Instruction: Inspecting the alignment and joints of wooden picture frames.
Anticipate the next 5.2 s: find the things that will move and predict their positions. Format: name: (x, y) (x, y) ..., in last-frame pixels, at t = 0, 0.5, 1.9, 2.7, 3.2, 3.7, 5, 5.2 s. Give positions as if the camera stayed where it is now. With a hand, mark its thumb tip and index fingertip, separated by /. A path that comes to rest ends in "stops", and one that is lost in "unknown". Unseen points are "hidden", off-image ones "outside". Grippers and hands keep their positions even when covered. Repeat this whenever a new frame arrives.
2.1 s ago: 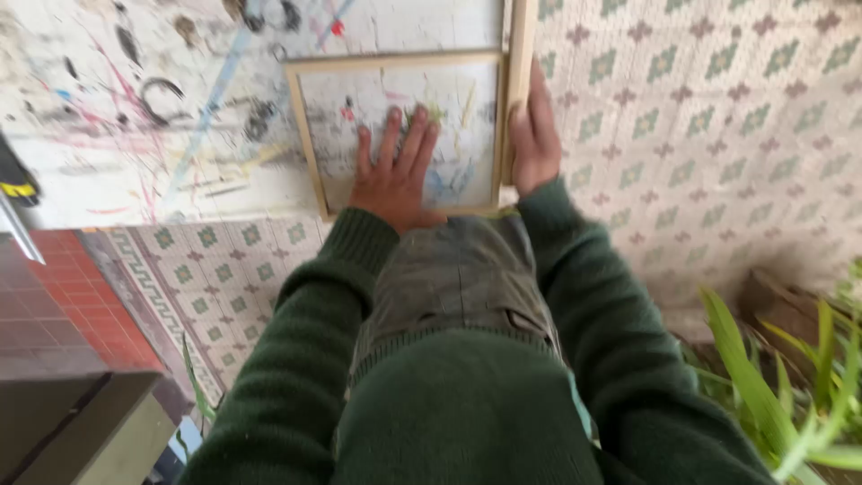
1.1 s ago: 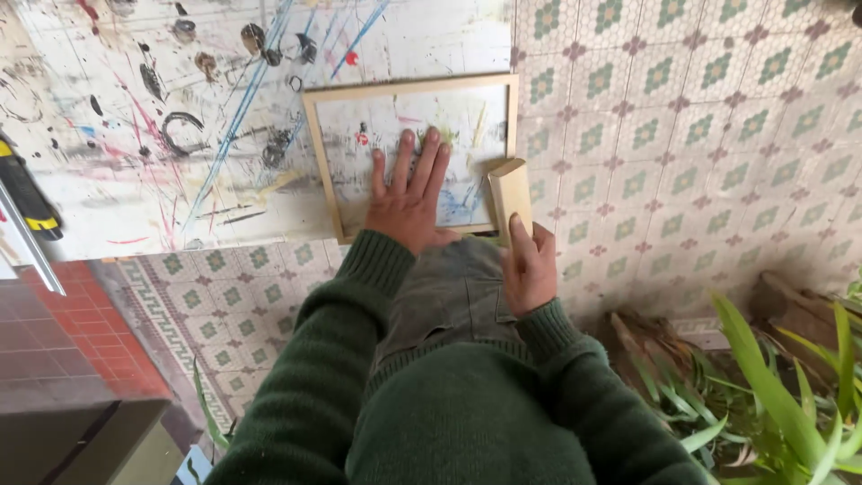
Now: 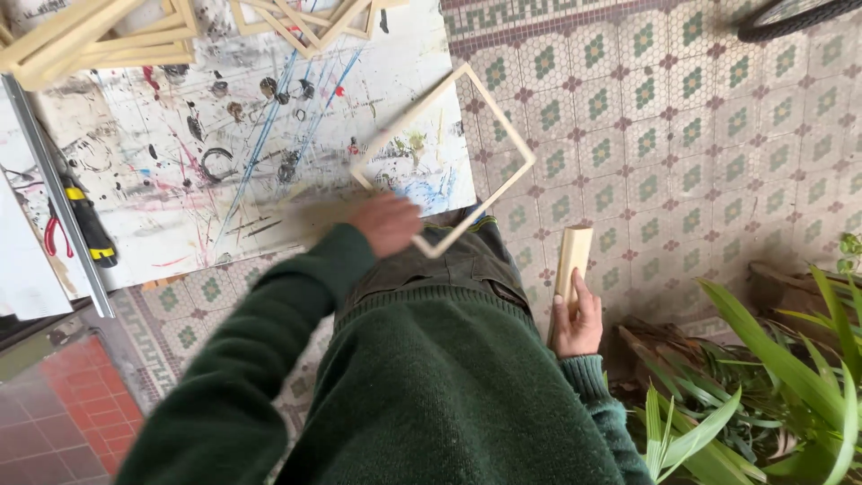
light wooden picture frame: (443, 159) (415, 141) (425, 130) (423, 136) (418, 124) (429, 127) (437, 274) (449, 251)
wooden sanding block: (572, 276) (551, 217) (493, 50) (475, 21) (472, 44) (492, 93) (445, 205) (445, 205)
left hand: (410, 227)/(407, 224) (446, 214)/(445, 204) (458, 212)/(447, 137) (455, 214)/(442, 143) (455, 204)/(445, 138) (463, 208)/(447, 136) (404, 375)/(397, 367) (388, 350)/(380, 338)
right hand: (560, 299)/(579, 273) (546, 242)/(558, 210) (493, 78)/(494, 50) (486, 79)/(490, 49) (485, 104)/(488, 75) (511, 143)/(504, 117) (482, 150)/(453, 176) (545, 174)/(518, 160)

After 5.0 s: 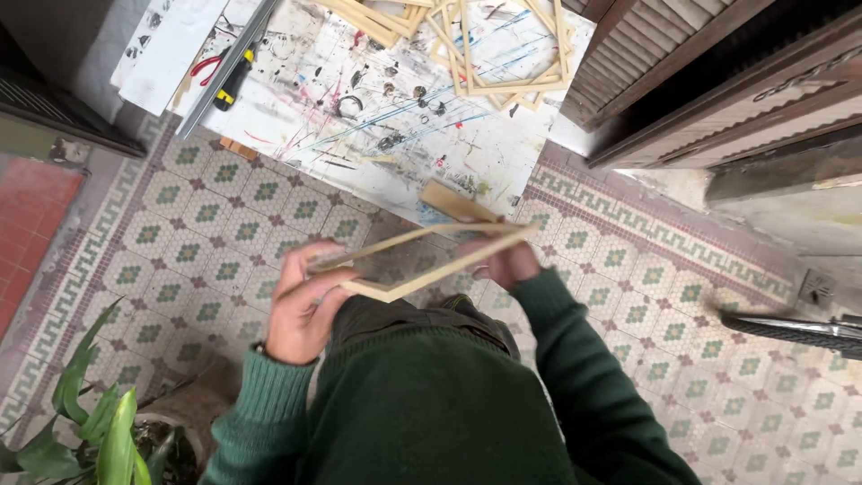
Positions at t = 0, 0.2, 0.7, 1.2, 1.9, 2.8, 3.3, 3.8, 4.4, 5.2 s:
light wooden picture frame: (411, 260) (432, 247) (404, 224) (384, 267) (375, 258) (340, 257) (364, 274) (362, 251) (331, 238) (391, 249)
left hand: (347, 284)/(351, 269) (345, 268)/(353, 247) (362, 243)/(370, 240) (351, 285)/(346, 276) (330, 271)/(328, 257) (355, 297)/(348, 282) (318, 269)/(311, 258) (369, 258)/(361, 214) (347, 296)/(330, 269) (294, 185)/(320, 197)
right hand: (493, 219)/(461, 225) (523, 258)/(513, 237) (455, 232)/(493, 180) (411, 242)/(424, 196) (418, 236)/(415, 230) (384, 246)/(390, 200) (432, 252)/(433, 217) (405, 243)/(415, 189) (376, 239)/(378, 195) (529, 203)/(506, 209)

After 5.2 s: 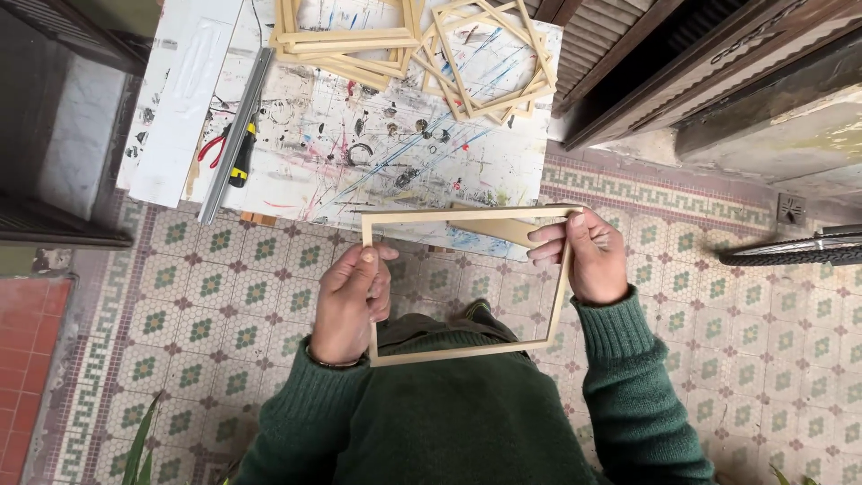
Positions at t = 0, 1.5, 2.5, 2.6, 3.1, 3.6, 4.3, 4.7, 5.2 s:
light wooden picture frame: (467, 286) (443, 270) (423, 304) (429, 296) (344, 250) (399, 229) (691, 62) (509, 73) (503, 79)
left hand: (367, 250)/(392, 255) (414, 257)/(414, 250) (432, 315)/(425, 302) (393, 302)/(393, 301) (221, 261)/(238, 266) (282, 226)/(299, 223) (356, 221)/(357, 201) (364, 211)/(357, 194) (346, 136)/(341, 120)
right hand: (579, 213)/(556, 222) (480, 271)/(490, 264) (459, 298)/(443, 268) (492, 272)/(473, 268) (429, 292)/(418, 284) (431, 306)/(419, 307) (618, 94)/(595, 100) (499, 100)/(506, 97) (490, 178)/(500, 185)

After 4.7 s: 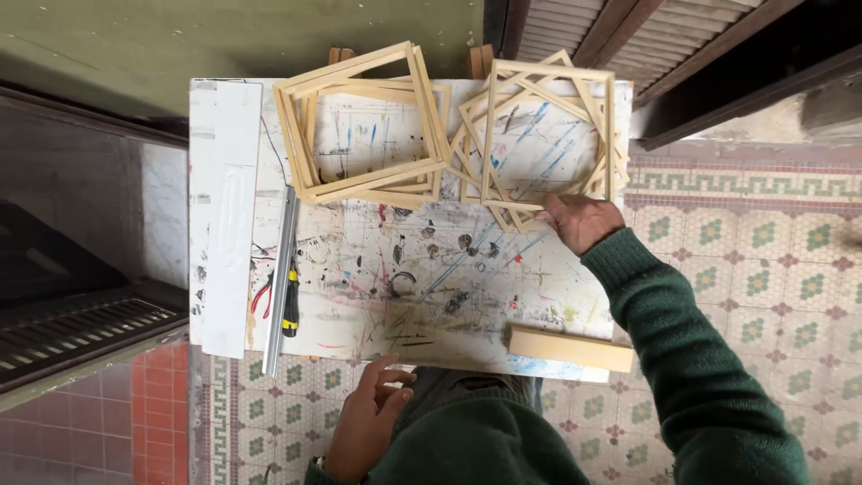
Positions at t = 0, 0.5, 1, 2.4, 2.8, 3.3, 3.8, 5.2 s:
light wooden picture frame: (361, 119) (361, 119) (352, 130) (462, 347) (381, 340) (382, 303) (301, 310) (9, 356)
left hand: (404, 389)/(394, 356) (373, 304)/(365, 280) (352, 192)/(350, 181) (375, 354)/(379, 322) (293, 335)/(300, 307) (279, 313)/(288, 277) (249, 369)/(250, 343) (88, 429)/(83, 422)
right hand: (543, 213)/(551, 203) (539, 302)/(551, 308) (516, 451)/(519, 446) (555, 349)/(540, 328) (489, 338)/(474, 319) (491, 311)/(481, 297) (391, 266)/(390, 257) (235, 293)/(228, 281)

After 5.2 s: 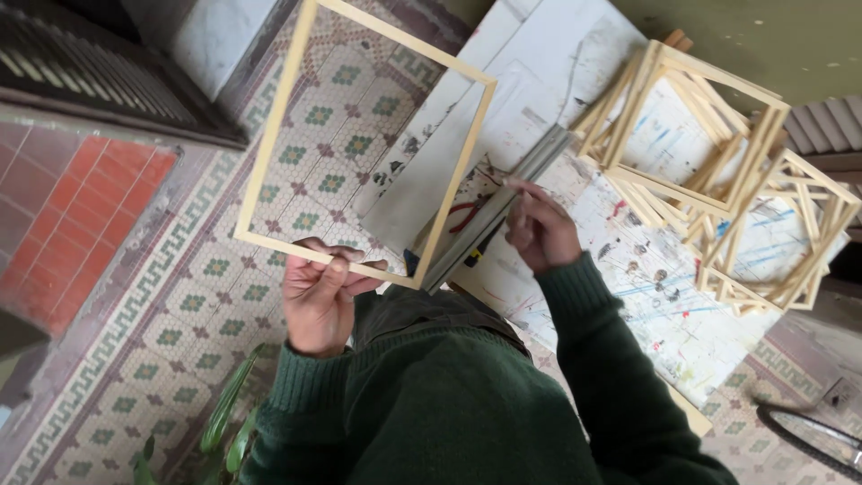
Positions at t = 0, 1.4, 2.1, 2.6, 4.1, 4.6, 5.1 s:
light wooden picture frame: (366, 141) (708, 277) (698, 278) (697, 276) (679, 256) (697, 258) (782, 334)
left hand: (335, 260)/(328, 247) (602, 355)/(602, 328) (598, 349)/(601, 326) (595, 346)/(597, 323) (585, 329)/(585, 308) (597, 340)/(595, 312) (649, 437)/(643, 398)
right hand: (523, 202)/(506, 181) (684, 441)/(663, 418) (687, 464)/(667, 445) (690, 454)/(667, 427) (680, 452)/(686, 428) outside outside

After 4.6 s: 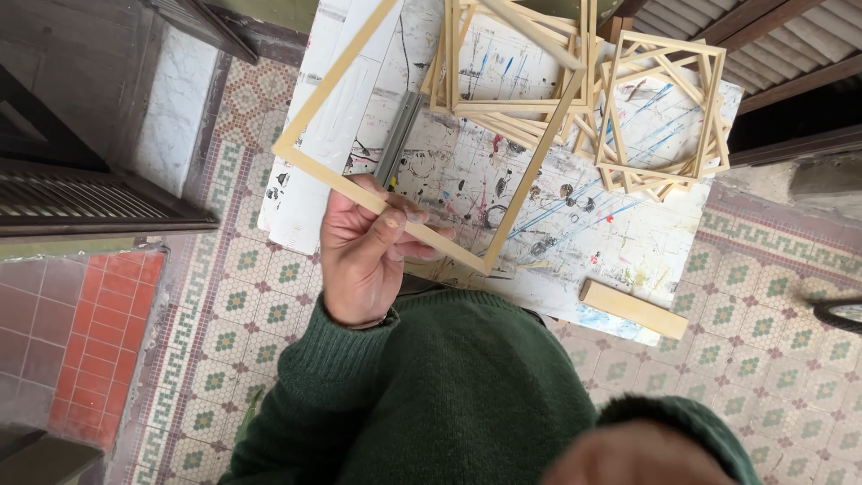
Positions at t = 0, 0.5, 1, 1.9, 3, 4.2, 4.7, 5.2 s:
light wooden picture frame: (438, 110) (453, 121) (448, 115) (449, 121) (482, 159) (584, 232) (617, 249) (670, 276)
left hand: (392, 212)/(385, 191) (389, 250)/(380, 221) (390, 244)/(378, 212) (392, 239)/(381, 209) (415, 232)/(412, 206) (418, 219)/(420, 218) unknown
right hand: (557, 414)/(542, 399) (552, 420)/(569, 381) (501, 413)/(560, 374) (496, 426)/(554, 386) (490, 298)/(516, 275) (707, 216)/(648, 212) unknown

